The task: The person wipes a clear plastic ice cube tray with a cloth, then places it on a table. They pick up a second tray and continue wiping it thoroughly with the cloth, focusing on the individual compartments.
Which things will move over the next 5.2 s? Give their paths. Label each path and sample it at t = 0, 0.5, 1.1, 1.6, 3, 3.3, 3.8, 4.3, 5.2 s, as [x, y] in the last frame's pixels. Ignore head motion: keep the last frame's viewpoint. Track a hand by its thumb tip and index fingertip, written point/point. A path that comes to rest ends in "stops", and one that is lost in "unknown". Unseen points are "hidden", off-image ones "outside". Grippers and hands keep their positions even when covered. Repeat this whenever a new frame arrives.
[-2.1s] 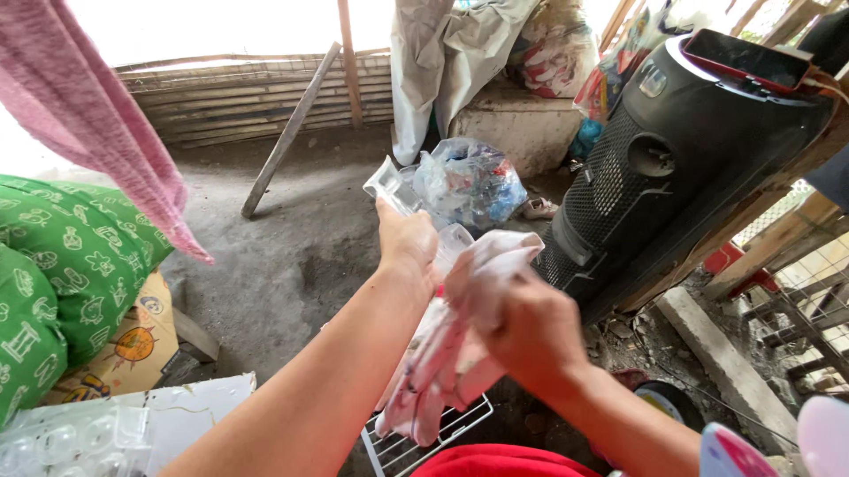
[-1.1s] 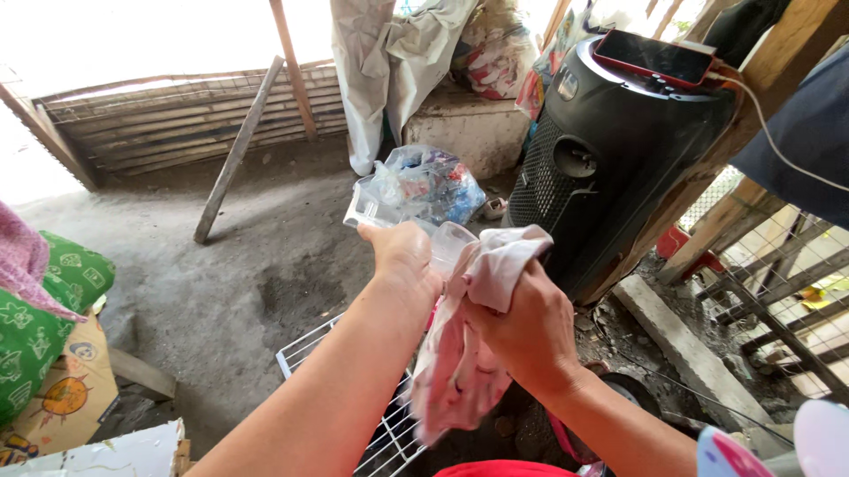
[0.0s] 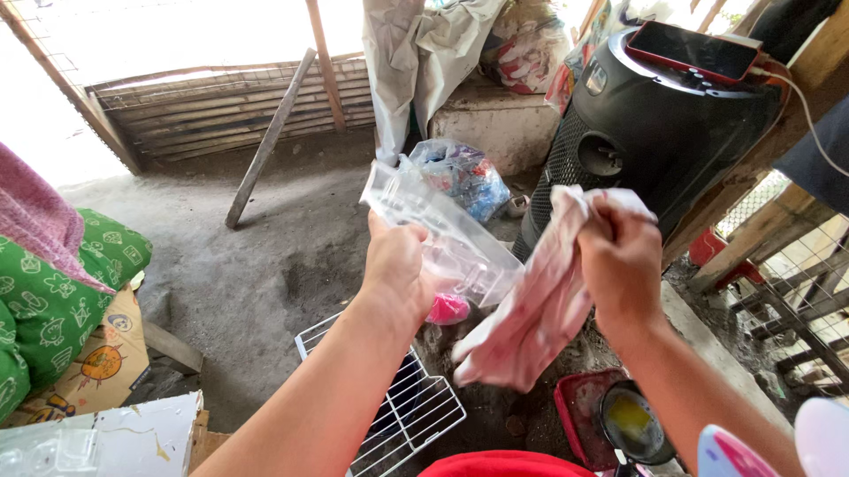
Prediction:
clear plastic ice cube tray: [442, 236] [449, 225] [457, 231] [448, 234] [438, 261] [450, 271] [455, 290] [444, 288] [445, 267]
pale pink cloth: [547, 285] [485, 322] [491, 334] [525, 319] [497, 330] [474, 216] [459, 292] [567, 244] [505, 324]
left hand: [421, 237]/[392, 198] [444, 227]/[401, 165] [446, 246]/[416, 170] [431, 242]/[400, 168] [420, 262]/[395, 185] [415, 270]/[394, 205] [437, 268]/[432, 204] [410, 288]/[400, 219] [426, 268]/[416, 184]
right hand: [577, 217]/[560, 226] [488, 316]/[489, 306] [492, 330]/[487, 307] [534, 221]/[525, 226] [472, 265]/[468, 257] [461, 205]/[461, 190] [435, 234]/[430, 216] [586, 131]/[586, 126] [475, 235]/[473, 218]

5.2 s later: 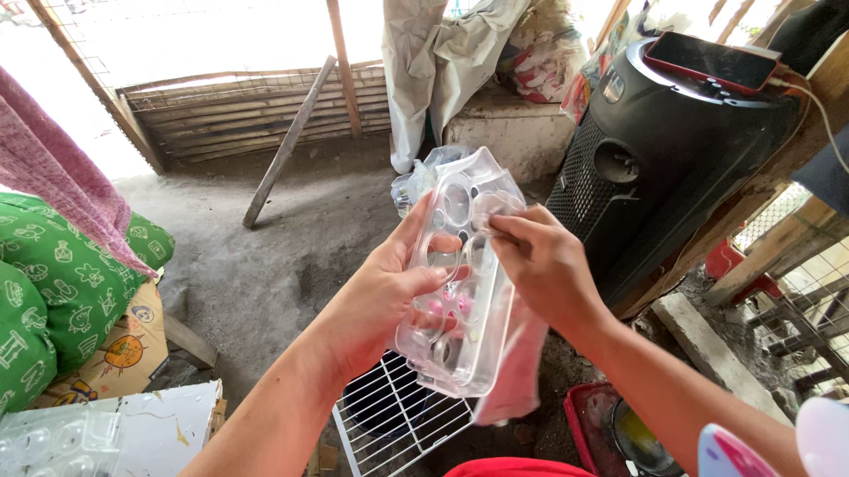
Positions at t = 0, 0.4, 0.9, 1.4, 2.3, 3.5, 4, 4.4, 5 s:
clear plastic ice cube tray: [460, 272] [475, 267] [464, 270] [445, 249] [440, 230] [462, 210] [460, 218] [459, 228] [453, 220]
pale pink cloth: [517, 331] [523, 346] [515, 341] [478, 288] [486, 334] [503, 353] [442, 370] [499, 358] [500, 341]
left hand: [442, 272]/[434, 189] [466, 266]/[457, 183] [453, 272]/[440, 195] [431, 248]/[410, 167] [426, 237]/[398, 155] [416, 224]/[398, 142] [419, 236]/[397, 159] [422, 237]/[402, 162] [430, 220]/[407, 145]
right hand: [491, 242]/[488, 224] [492, 278]/[492, 266] [507, 249]/[504, 246] [482, 291]/[478, 288] [487, 278]/[473, 260] [535, 211]/[479, 216] [528, 227]/[477, 230] [530, 242]/[492, 241] [477, 254]/[471, 258]

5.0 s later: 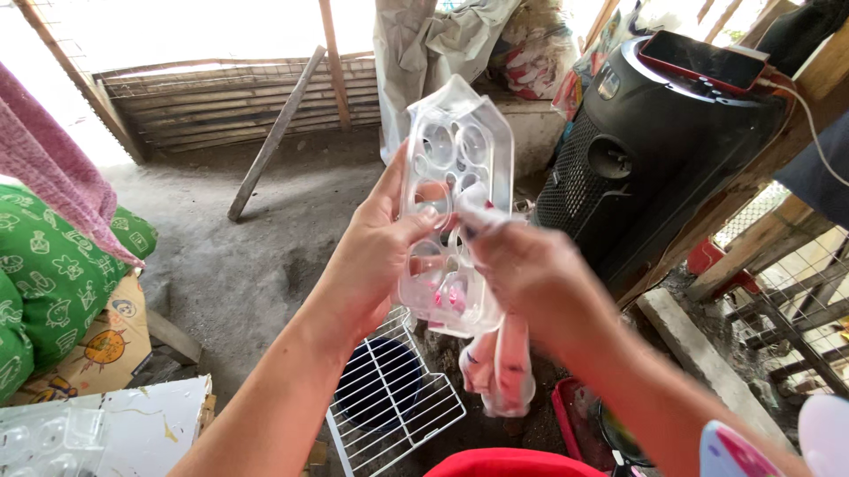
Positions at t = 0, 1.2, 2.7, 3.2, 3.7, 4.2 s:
clear plastic ice cube tray: [456, 209] [453, 214] [386, 211] [377, 223] [375, 225] [400, 215]
pale pink cloth: [501, 331] [451, 271] [394, 263] [390, 310] [440, 302] [440, 308]
left hand: [434, 209]/[410, 132] [407, 187]/[406, 153] [346, 195]/[338, 168] [324, 205]/[339, 185] [312, 206]/[330, 183] [346, 201]/[361, 173]
right hand: [480, 244]/[472, 248] [443, 301]/[445, 304] [384, 304]/[374, 275] [378, 332]/[375, 298] [431, 307]/[420, 280] [373, 298]/[392, 255]

